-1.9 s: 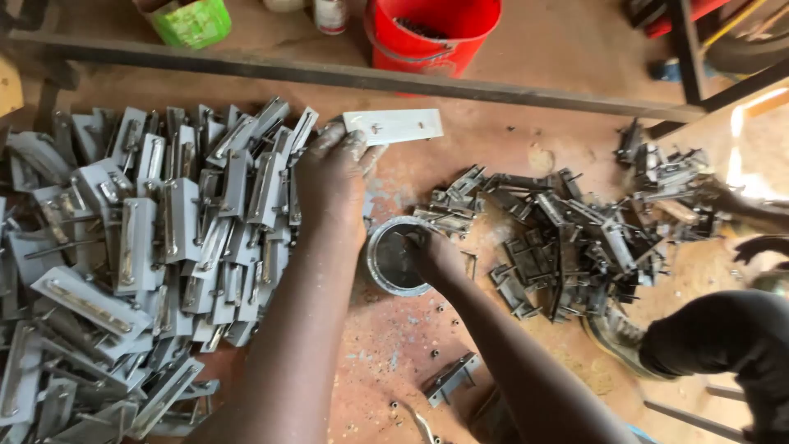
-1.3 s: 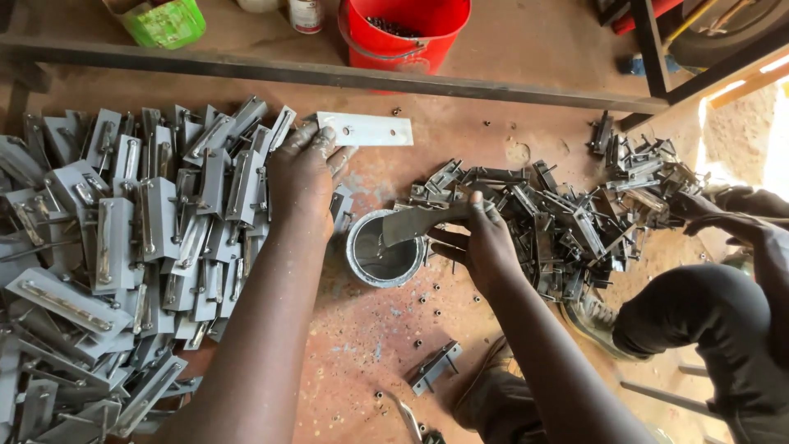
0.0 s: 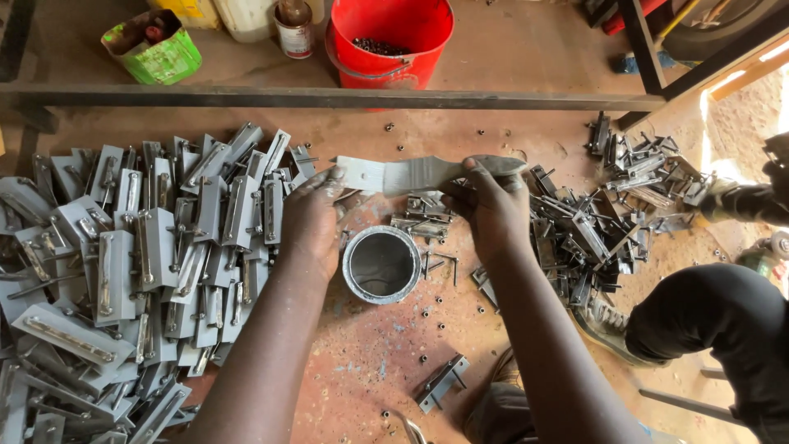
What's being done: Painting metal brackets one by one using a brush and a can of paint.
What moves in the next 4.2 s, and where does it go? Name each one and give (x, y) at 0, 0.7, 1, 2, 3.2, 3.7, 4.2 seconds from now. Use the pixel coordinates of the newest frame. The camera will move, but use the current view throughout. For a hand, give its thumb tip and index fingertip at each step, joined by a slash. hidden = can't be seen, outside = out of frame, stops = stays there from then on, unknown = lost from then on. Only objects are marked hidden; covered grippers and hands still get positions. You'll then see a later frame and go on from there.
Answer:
grey metal angle bracket with holes: (382, 176) (390, 181) (377, 168) (370, 167) (370, 165) (381, 180) (428, 205)
paintbrush coated in grey paint: (451, 171) (447, 155) (482, 163) (492, 151) (511, 148) (482, 174) (468, 161)
left hand: (339, 172)/(343, 170) (346, 169)/(350, 166) (329, 166)/(331, 159) (317, 160)/(316, 157) (323, 153)/(324, 149) (342, 165)/(341, 162) (388, 186)/(393, 181)
right hand: (468, 163)/(471, 166) (466, 146)/(469, 152) (492, 150)/(495, 154) (510, 140)/(512, 141) (530, 137)/(535, 139) (477, 168)/(482, 166) (482, 142)/(484, 148)

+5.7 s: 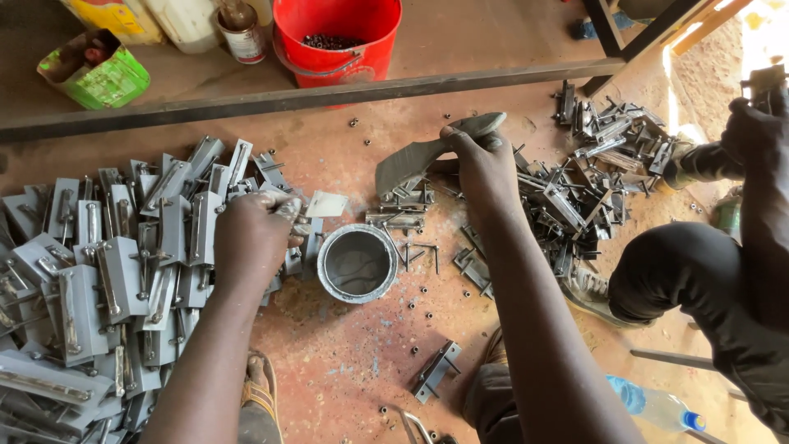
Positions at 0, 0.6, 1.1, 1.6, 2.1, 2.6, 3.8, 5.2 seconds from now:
grey metal angle bracket with holes: (318, 207) (309, 224) (328, 193) (356, 232) (305, 183) (300, 182) (272, 203) (321, 201)
paintbrush coated in grey paint: (438, 147) (432, 147) (400, 173) (396, 153) (425, 180) (433, 171) (414, 162) (362, 171)
left hand: (293, 213)/(294, 210) (293, 207)/(302, 199) (279, 179)/(282, 171) (323, 207)/(333, 198) (248, 174)/(242, 167) (250, 175)/(246, 169) (232, 214)/(234, 200) (258, 188)/(262, 182)
right hand: (442, 128)/(446, 135) (446, 127)/(445, 133) (407, 155)/(412, 160) (399, 132)/(400, 134) (433, 163)/(435, 166) (435, 154)/(439, 160) (417, 142)/(419, 151) (360, 165)/(359, 165)

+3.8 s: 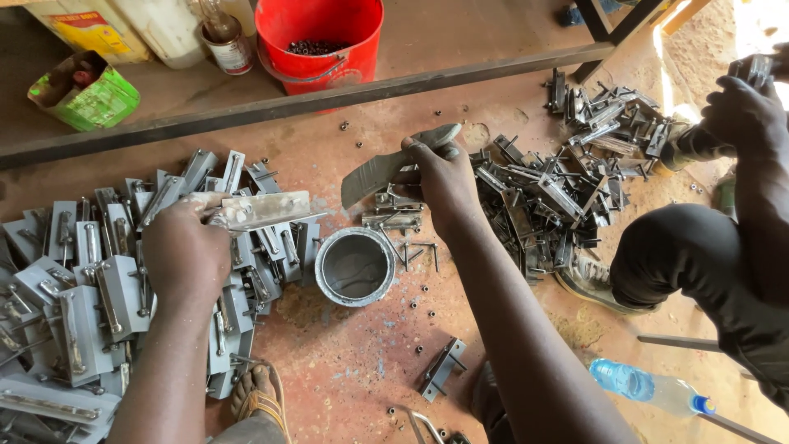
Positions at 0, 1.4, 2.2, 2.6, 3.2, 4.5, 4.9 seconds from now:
grey metal angle bracket with holes: (261, 211) (310, 206) (325, 206) (323, 202) (337, 206) (314, 199) (300, 195)
paintbrush coated in grey paint: (401, 162) (346, 174) (361, 172) (369, 162) (372, 172) (359, 170) (416, 148)
left hand: (222, 225)/(224, 211) (246, 197)/(250, 191) (266, 195)/(268, 190) (266, 193)/(269, 188) (285, 200)/(290, 196) (256, 190)/(258, 184) (236, 184)/(237, 182)
right hand: (402, 142)/(405, 150) (344, 169)/(343, 168) (363, 156)/(366, 160) (369, 148)/(372, 152) (371, 150)/(378, 162) (362, 151)/(367, 158) (426, 128)/(427, 140)

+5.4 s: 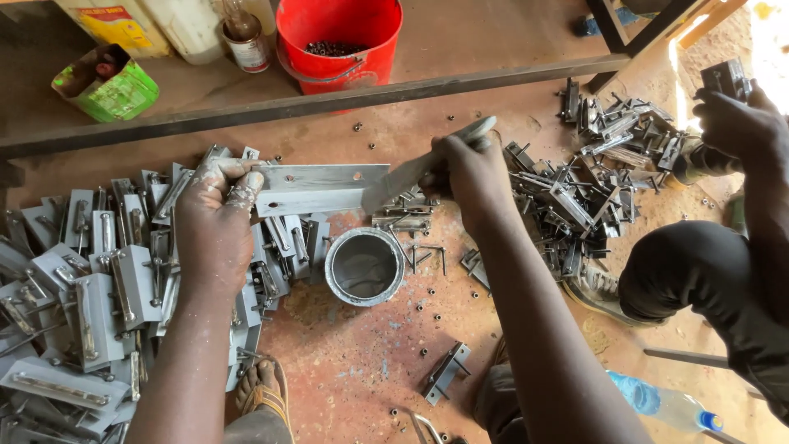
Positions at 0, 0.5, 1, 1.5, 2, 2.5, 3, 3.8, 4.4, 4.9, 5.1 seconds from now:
grey metal angle bracket with holes: (320, 189) (332, 199) (323, 195) (304, 198) (322, 189) (314, 185) (315, 181) (319, 194) (342, 206) (341, 205) (338, 197)
paintbrush coated in grey paint: (428, 162) (376, 157) (457, 133) (430, 177) (368, 256) (366, 255) (361, 284) (452, 169) (382, 176) (380, 173) (392, 173)
left hand: (253, 176)/(250, 175) (275, 188)/(277, 185) (256, 182)/(259, 177) (249, 188)/(255, 183) (273, 177)/(277, 179) (262, 175)/(267, 174) (258, 172)/(263, 171) (263, 181)/(272, 178) (290, 189)/(297, 188) (293, 186)/(300, 185) (283, 180)/(290, 179)
right hand: (435, 142)/(434, 153) (378, 143)/(383, 141) (462, 121)/(465, 119) (431, 168)/(433, 163) (367, 260)/(373, 255) (368, 261)/(367, 260) (366, 289)/(365, 289) (494, 149)/(476, 154) (392, 178)/(390, 162) (388, 175)/(384, 163) (399, 175)/(398, 163)

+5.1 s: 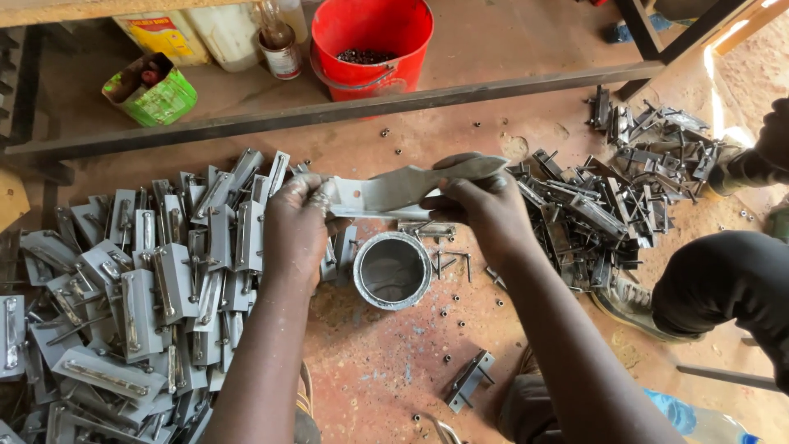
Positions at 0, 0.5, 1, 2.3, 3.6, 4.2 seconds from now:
grey metal angle bracket with holes: (376, 201) (381, 201) (368, 192) (395, 212) (399, 212) (388, 197)
paintbrush coated in grey paint: (433, 179) (452, 166) (496, 155) (460, 179) (484, 181) (479, 179)
left hand: (326, 184)/(331, 183) (324, 184)/(330, 183) (307, 178)/(315, 174) (353, 199)/(356, 199) (356, 196)/(358, 194) (329, 183)/(333, 181)
right hand: (440, 181)/(438, 169) (453, 171)/(450, 157) (497, 157)/(496, 144) (473, 171)/(471, 171) (480, 178)/(482, 181) (487, 169)/(480, 174)

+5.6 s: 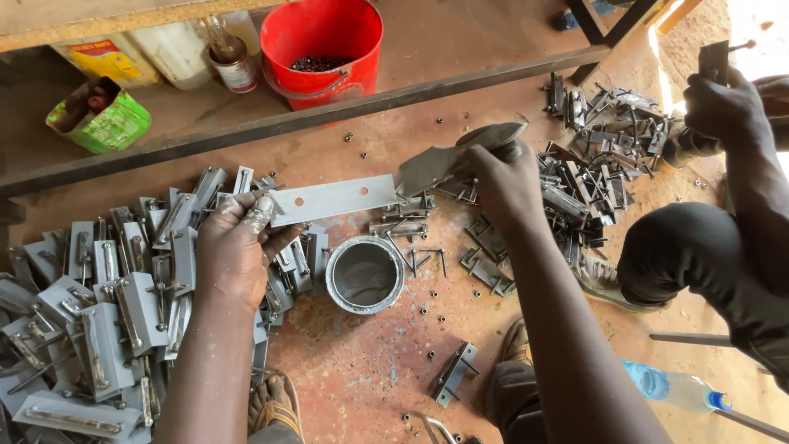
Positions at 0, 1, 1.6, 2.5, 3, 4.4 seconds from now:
grey metal angle bracket with holes: (332, 200) (328, 227) (323, 238) (330, 209) (342, 233) (294, 204)
paintbrush coated in grey paint: (461, 153) (456, 141) (465, 135) (407, 189) (369, 181) (406, 188)
left hand: (267, 199)/(270, 195) (278, 219)/(293, 214) (304, 239)/(319, 228) (279, 204)/(282, 191) (286, 212)/(288, 206) (230, 197)/(228, 193)
right hand: (464, 154)/(459, 147) (456, 138)/(454, 131) (472, 132)/(468, 124) (418, 184)/(419, 179) (372, 181)/(373, 179) (409, 182)/(408, 185)

